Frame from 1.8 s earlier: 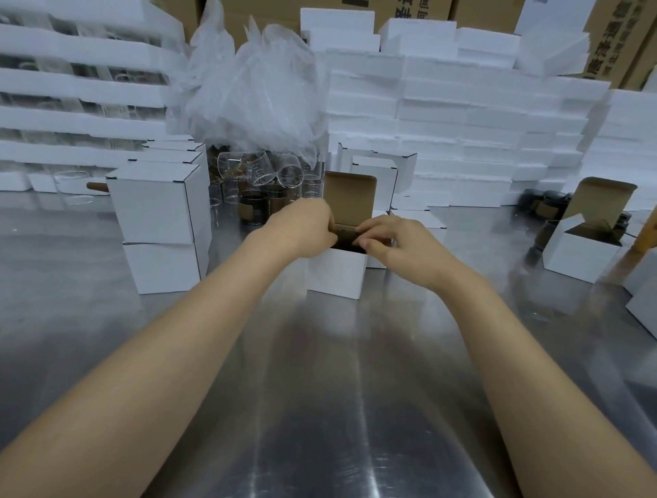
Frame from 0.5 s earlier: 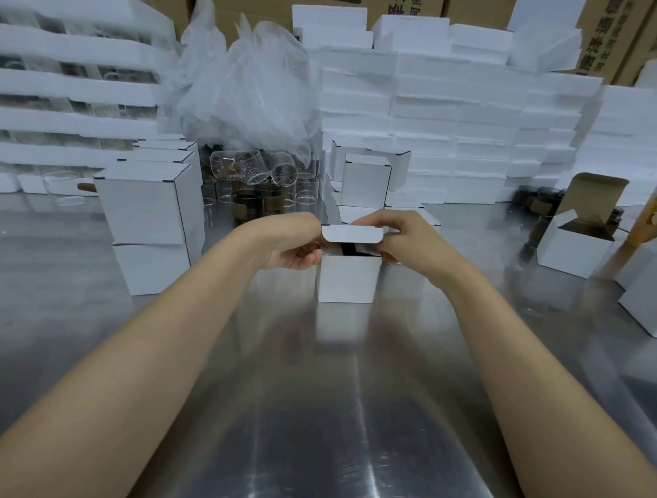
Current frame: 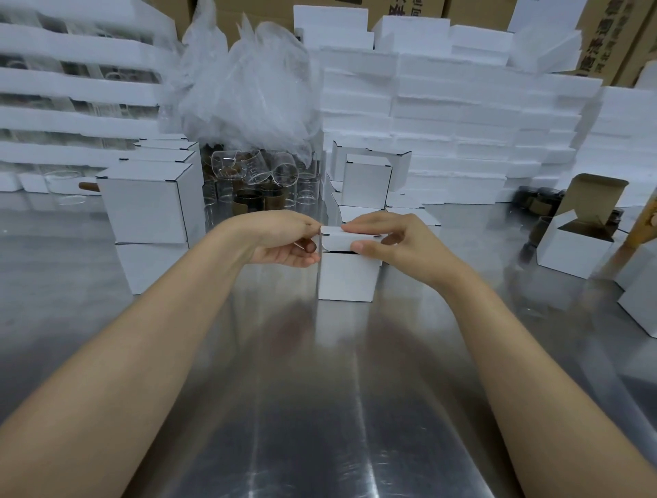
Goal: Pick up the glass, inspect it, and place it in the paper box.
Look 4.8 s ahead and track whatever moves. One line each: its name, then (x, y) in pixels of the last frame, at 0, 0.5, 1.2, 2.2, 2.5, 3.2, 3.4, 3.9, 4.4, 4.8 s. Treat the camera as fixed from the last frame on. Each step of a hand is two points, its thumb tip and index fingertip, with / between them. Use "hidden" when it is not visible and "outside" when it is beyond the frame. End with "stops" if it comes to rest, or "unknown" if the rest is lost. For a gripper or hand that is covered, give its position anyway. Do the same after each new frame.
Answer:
small white paper box: (349, 266) (350, 266) (386, 223) (425, 200) (421, 200) (414, 194) stops
smoky glass with brown sleeve: (247, 203) (247, 203) (247, 203) (247, 203) (247, 203) (247, 203) (247, 203) (247, 203) (252, 203) (282, 232)
left hand: (320, 228)/(331, 240) (345, 240)/(337, 243) (310, 228)/(321, 249) (311, 233)/(320, 242) (311, 234)/(321, 243) (295, 236)/(299, 227) (272, 244)/(272, 236) (259, 229)/(265, 219) (267, 207)/(255, 203) (294, 228)/(270, 238)
right hand: (351, 243)/(342, 226) (356, 249)/(342, 242) (380, 220)/(390, 192) (433, 206)/(457, 182) (418, 211)/(458, 183) (402, 227)/(431, 201) (408, 224)/(442, 197) (314, 269)/(337, 284) (305, 269)/(329, 283) (324, 251)/(332, 272)

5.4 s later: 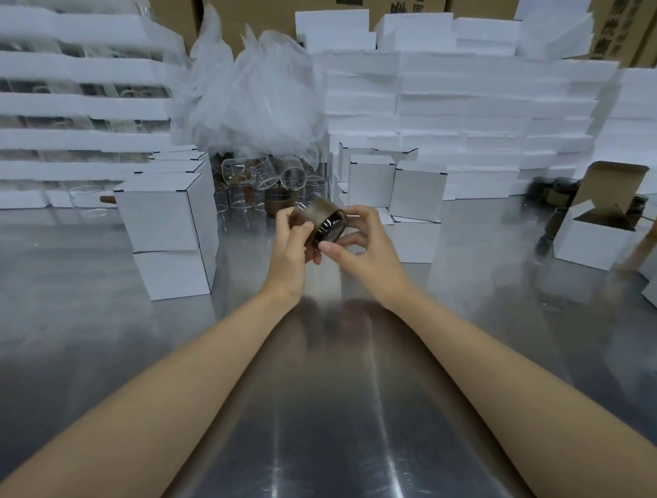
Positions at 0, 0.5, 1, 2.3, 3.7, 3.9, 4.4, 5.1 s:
smoky glass with brown sleeve: (319, 222) (335, 225) (342, 233) (336, 225) (335, 232) (333, 230) (330, 230) (341, 223)
left hand: (309, 224)/(310, 222) (316, 221)/(325, 209) (334, 228)/(333, 212) (329, 222)/(338, 229) (347, 246)/(327, 219) (342, 259)/(326, 211) (335, 258)/(324, 208) (356, 241)/(333, 191)
right hand: (319, 246)/(342, 212) (314, 255)/(353, 204) (321, 256)/(347, 209) (334, 251)/(351, 198) (334, 262)/(345, 202) (332, 266)/(337, 207) (329, 261)/(337, 203) (364, 208)/(319, 243)

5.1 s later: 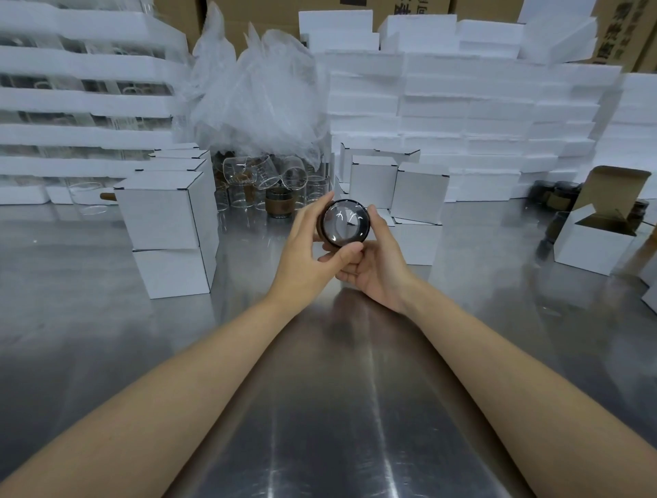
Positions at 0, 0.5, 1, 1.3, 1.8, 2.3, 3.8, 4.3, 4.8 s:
smoky glass with brown sleeve: (343, 224) (350, 227) (347, 234) (350, 238) (350, 237) (297, 212) (349, 227) (363, 230) (360, 251)
small white paper box: (594, 240) (594, 240) (594, 240) (599, 233) (596, 224) (432, 194) (352, 279) stops
left hand: (357, 242)/(335, 191) (364, 255)/(342, 206) (359, 254)/(345, 225) (363, 258)/(350, 230) (365, 256)/(348, 227) (318, 223)/(299, 214) (363, 243)/(347, 203) (365, 250)/(331, 198) (373, 258)/(347, 204)
right hand: (366, 209)/(320, 244) (329, 229)/(368, 210) (446, 204)/(434, 206) (573, 232)/(592, 219) (561, 221)/(588, 223) (430, 212)/(443, 176) (364, 244)/(373, 200) (367, 240)/(375, 230) (376, 238)/(364, 240)

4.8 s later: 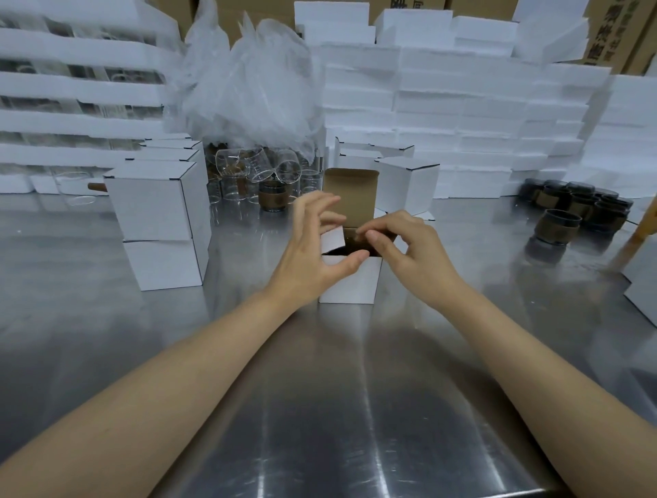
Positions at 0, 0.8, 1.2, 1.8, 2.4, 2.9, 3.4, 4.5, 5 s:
small white paper box: (350, 271) (349, 268) (349, 266) (349, 266) (348, 264) (352, 252) (349, 186) (366, 185) (365, 185)
left hand: (367, 251)/(342, 198) (324, 238)/(321, 190) (324, 223)/(345, 226) (346, 233)/(348, 231) (339, 237)/(349, 237) (358, 255)/(343, 210) (356, 188)/(319, 165) (392, 225)/(385, 188) (620, 264)/(619, 256)
right hand: (370, 232)/(358, 234) (370, 238)/(366, 211) (363, 236)/(357, 226) (364, 244)/(354, 230) (355, 259)/(351, 244) (350, 268)/(356, 234) (409, 215)/(401, 208) (431, 224)/(424, 203) outside

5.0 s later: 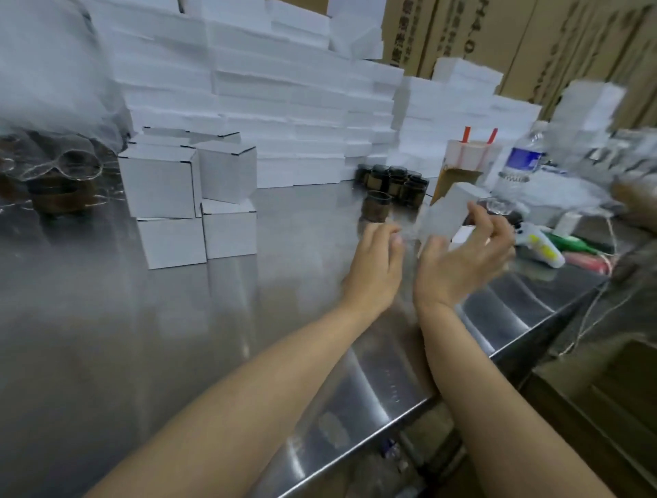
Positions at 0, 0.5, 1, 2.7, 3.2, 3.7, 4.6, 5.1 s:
small white paper box: (457, 238) (447, 247) (148, 242) (1, 274) outside outside outside outside
smoky glass with brown sleeve: (62, 196) (62, 196) (62, 196) hidden hidden hidden (130, 187) (130, 215)
left hand: (398, 236)/(399, 228) (359, 243)/(360, 237) (138, 230)/(136, 216) outside outside outside outside outside
right hand: (443, 239)/(469, 208) (418, 244)/(481, 249) (165, 255)/(179, 236) (102, 250)/(75, 242) unknown

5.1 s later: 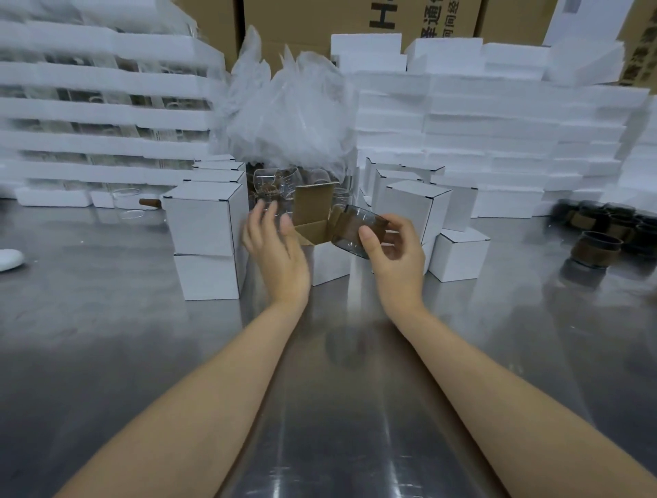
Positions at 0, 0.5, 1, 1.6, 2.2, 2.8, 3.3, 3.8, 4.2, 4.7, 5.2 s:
small white paper box: (322, 254) (322, 254) (322, 254) (322, 254) (322, 254) (322, 254) (322, 254) (322, 254) (322, 254) (326, 252) (341, 263)
smoky glass with brown sleeve: (358, 231) (350, 230) (349, 227) (347, 233) (348, 232) (351, 221) (354, 232) (338, 227) (350, 225) (348, 219) (347, 225)
left hand: (280, 216)/(273, 205) (361, 251)/(332, 204) (355, 248)/(328, 200) (342, 253)/(337, 203) (341, 244)/(326, 213) (358, 247)/(327, 196) (352, 231)/(337, 203) (322, 227)/(322, 203) (326, 246)/(315, 203) (302, 231)/(295, 231) (312, 240)/(307, 256)
right hand: (363, 227)/(376, 217) (376, 228)/(373, 214) (350, 242)/(372, 206) (342, 259)/(362, 213) (342, 249)/(365, 215) (363, 225)/(364, 217) (384, 215)/(336, 242) (358, 222)/(359, 212) (340, 243)/(367, 209) (338, 242)/(366, 214) (337, 249)/(357, 223)

